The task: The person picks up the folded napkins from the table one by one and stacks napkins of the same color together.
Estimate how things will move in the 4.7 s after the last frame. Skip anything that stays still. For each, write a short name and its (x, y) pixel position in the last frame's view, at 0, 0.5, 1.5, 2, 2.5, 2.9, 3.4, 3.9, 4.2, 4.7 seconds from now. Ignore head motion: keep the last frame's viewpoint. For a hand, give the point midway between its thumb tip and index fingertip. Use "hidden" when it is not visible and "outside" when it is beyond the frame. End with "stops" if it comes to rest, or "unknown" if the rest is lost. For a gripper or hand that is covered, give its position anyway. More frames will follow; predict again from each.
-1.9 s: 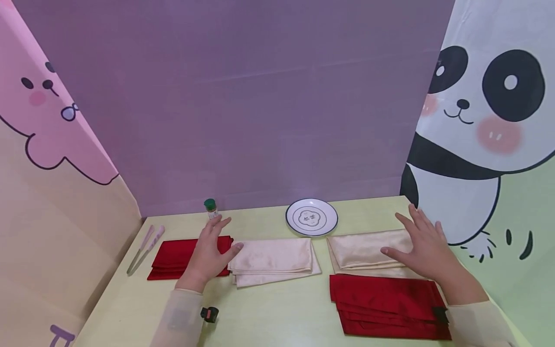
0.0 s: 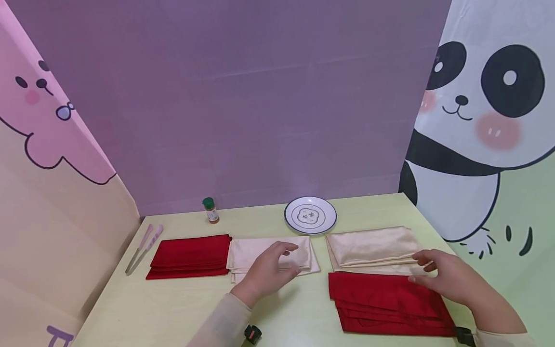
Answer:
red folded napkin: (388, 304) (388, 304) (385, 310) (385, 310) (385, 312) (384, 313) (381, 309) (378, 301) (377, 299) (374, 292)
left hand: (308, 255) (320, 262) (333, 275) (336, 284) (336, 282) (334, 285) (333, 281) (334, 274) (334, 271) (328, 264)
right hand: (415, 264) (422, 276) (419, 284) (418, 287) (421, 289) (420, 288) (420, 285) (419, 278) (418, 276) (418, 269)

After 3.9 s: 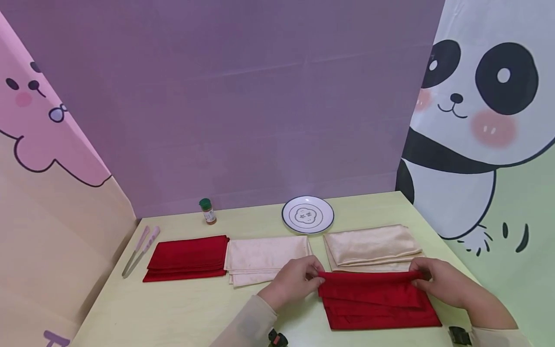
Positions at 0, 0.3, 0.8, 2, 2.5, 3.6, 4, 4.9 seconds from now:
red folded napkin: (376, 300) (375, 298) (371, 290) (371, 283) (368, 279) (361, 268) (352, 260) (333, 249)
left hand: (332, 273) (331, 271) (326, 263) (334, 269) (333, 262) (322, 252) (314, 244) (296, 235)
right hand: (417, 276) (415, 274) (415, 267) (410, 269) (409, 266) (405, 258) (399, 248) (378, 237)

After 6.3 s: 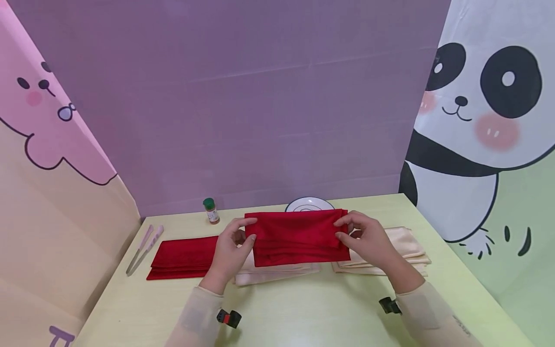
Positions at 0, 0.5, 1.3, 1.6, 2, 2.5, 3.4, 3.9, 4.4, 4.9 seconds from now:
red folded napkin: (298, 237) (287, 236) (262, 238) (253, 238) (246, 240) (240, 240) (228, 246) (226, 247) (224, 248) (216, 250)
left hand: (268, 226) (258, 227) (234, 228) (226, 228) (219, 230) (213, 231) (203, 237) (202, 239) (199, 239) (193, 241)
right hand: (344, 228) (332, 225) (309, 224) (301, 224) (293, 225) (286, 225) (276, 230) (274, 231) (271, 232) (264, 234)

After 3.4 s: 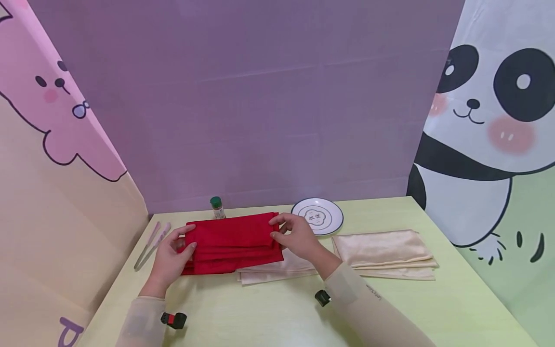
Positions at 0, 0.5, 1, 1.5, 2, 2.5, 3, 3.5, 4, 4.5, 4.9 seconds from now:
red folded napkin: (234, 242) (232, 243) (230, 244) (222, 246) (216, 247) (210, 248) (203, 248) (197, 252) stops
left hand: (210, 232) (209, 234) (206, 234) (200, 236) (193, 236) (187, 238) (182, 237) (177, 240) stops
right hand: (281, 227) (279, 229) (276, 229) (270, 231) (263, 232) (256, 234) (250, 233) (242, 239) stops

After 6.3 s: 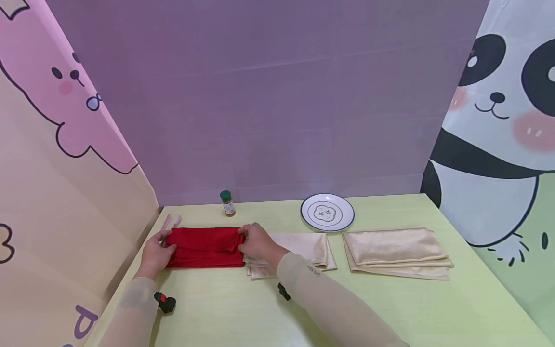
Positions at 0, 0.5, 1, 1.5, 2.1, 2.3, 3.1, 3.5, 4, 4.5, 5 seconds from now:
left hand: (189, 236) (190, 236) (194, 231) (203, 229) (217, 225) (223, 225) (236, 223) (249, 219) (263, 217) (280, 214) (293, 213)
right hand: (250, 237) (252, 236) (262, 239) (269, 245) (272, 246) (275, 244) (304, 229) (329, 218) (350, 207) (371, 199) (384, 194)

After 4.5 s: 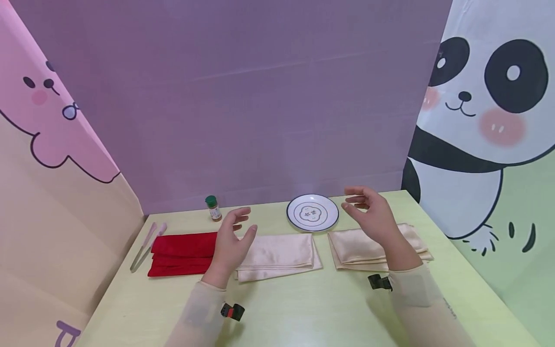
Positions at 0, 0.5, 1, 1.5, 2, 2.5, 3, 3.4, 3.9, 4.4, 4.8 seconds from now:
left hand: (264, 216) (277, 214) (287, 211) (297, 213) (307, 216) (318, 227) (323, 231) (331, 238) (333, 240) stops
right hand: (352, 197) (364, 192) (375, 189) (392, 188) (400, 189) (406, 195) (406, 200) (407, 207) (410, 222) (412, 230) (411, 234)

